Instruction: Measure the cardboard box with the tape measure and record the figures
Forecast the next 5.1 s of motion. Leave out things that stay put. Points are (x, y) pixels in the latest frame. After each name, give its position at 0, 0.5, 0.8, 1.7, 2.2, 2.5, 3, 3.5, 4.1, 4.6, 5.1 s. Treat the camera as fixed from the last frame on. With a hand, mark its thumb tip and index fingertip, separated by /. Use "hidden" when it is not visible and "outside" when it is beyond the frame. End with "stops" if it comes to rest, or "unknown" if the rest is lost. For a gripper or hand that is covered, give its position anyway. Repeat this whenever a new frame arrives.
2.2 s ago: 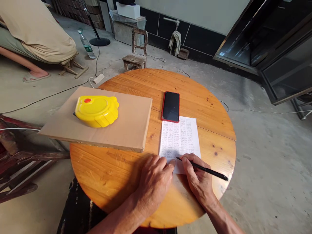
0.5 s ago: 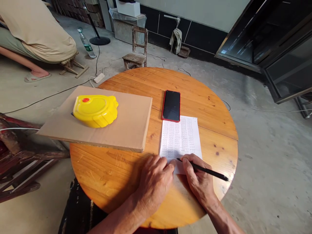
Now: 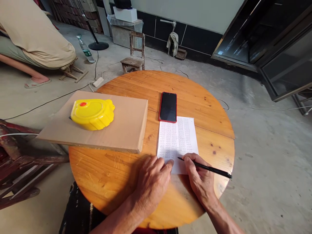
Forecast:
black pen: (206, 167) (205, 165) (204, 166) (199, 168) (204, 168) (204, 167) (201, 166) (201, 167) (215, 166) (220, 163) (222, 163)
left hand: (166, 167)/(172, 163) (165, 168)/(174, 162) (165, 168)/(173, 162) (164, 168)/(173, 163) (165, 168)/(173, 164) (166, 168)/(174, 163) (166, 167)/(173, 162) (166, 168)/(173, 164) (165, 168)/(173, 163) (172, 175)/(178, 168) (177, 173)/(182, 164)
right hand: (187, 157)/(183, 162) (186, 157)/(183, 162) (186, 157)/(182, 162) (182, 159)/(179, 163) (185, 158)/(181, 163) (186, 157)/(182, 162) (183, 157)/(180, 162) (184, 158)/(180, 164) (196, 152)/(191, 155) (204, 150)/(196, 150) (205, 150)/(198, 150)

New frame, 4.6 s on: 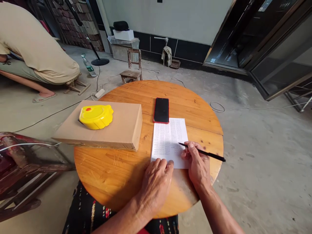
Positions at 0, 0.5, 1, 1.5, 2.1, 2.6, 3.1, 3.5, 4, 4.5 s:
black pen: (202, 152) (203, 152) (202, 153) (178, 147) (175, 131) stops
yellow tape measure: (96, 116) (96, 116) (96, 116) (96, 116) (96, 116) (96, 116) (96, 116) (96, 116) (101, 97) (163, 135)
brown cardboard box: (101, 125) (101, 125) (101, 125) (101, 125) (101, 125) (101, 125) (101, 125) (112, 130) (113, 126) (105, 131)
left hand: (166, 170)/(171, 163) (170, 168)/(175, 160) (171, 167)/(174, 160) (170, 168)/(174, 161) (167, 168)/(172, 171) (167, 169)/(172, 173) (84, 193)/(97, 180) (46, 132)/(57, 121) (60, 127)/(71, 119) (53, 145)/(59, 130)
right hand: (190, 143)/(185, 145) (191, 143)/(186, 144) (189, 144)/(186, 144) (185, 147)/(174, 139) (177, 148)/(173, 146) (189, 152)/(183, 147) (178, 156)/(174, 149) (126, 131)/(134, 121) (81, 109)/(101, 95) (167, 131)/(157, 126)

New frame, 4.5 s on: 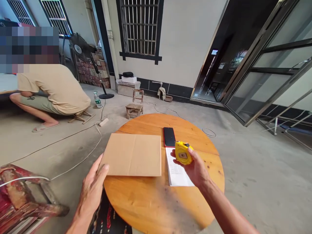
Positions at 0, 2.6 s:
brown cardboard box: (132, 155) (149, 160)
left hand: (107, 165)/(103, 154) (111, 160)/(109, 149)
right hand: (187, 149)/(178, 147) (176, 145)/(168, 140)

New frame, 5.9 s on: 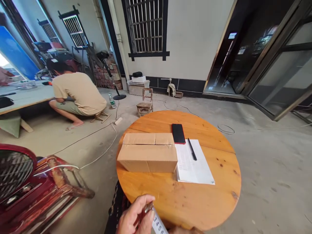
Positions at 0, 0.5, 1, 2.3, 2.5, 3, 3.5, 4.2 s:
yellow tape measure: hidden hidden (180, 168) (160, 164) (157, 164) (157, 171) (157, 183) (159, 206)
brown cardboard box: (148, 152) (148, 152) hidden (141, 146) (141, 146) (142, 145) (141, 146) (139, 145)

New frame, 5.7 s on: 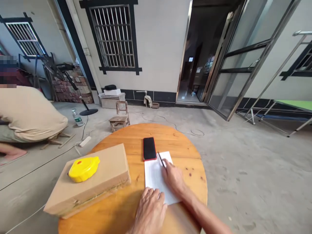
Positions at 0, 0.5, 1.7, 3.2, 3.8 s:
black pen: (162, 161) (195, 176) (182, 181) (183, 182) (182, 184)
left hand: (161, 201)/(166, 197) (159, 212)/(162, 204) (164, 200)/(168, 200) stops
right hand: (166, 167)/(163, 161) (195, 181)/(192, 176) (171, 180)/(171, 187) stops

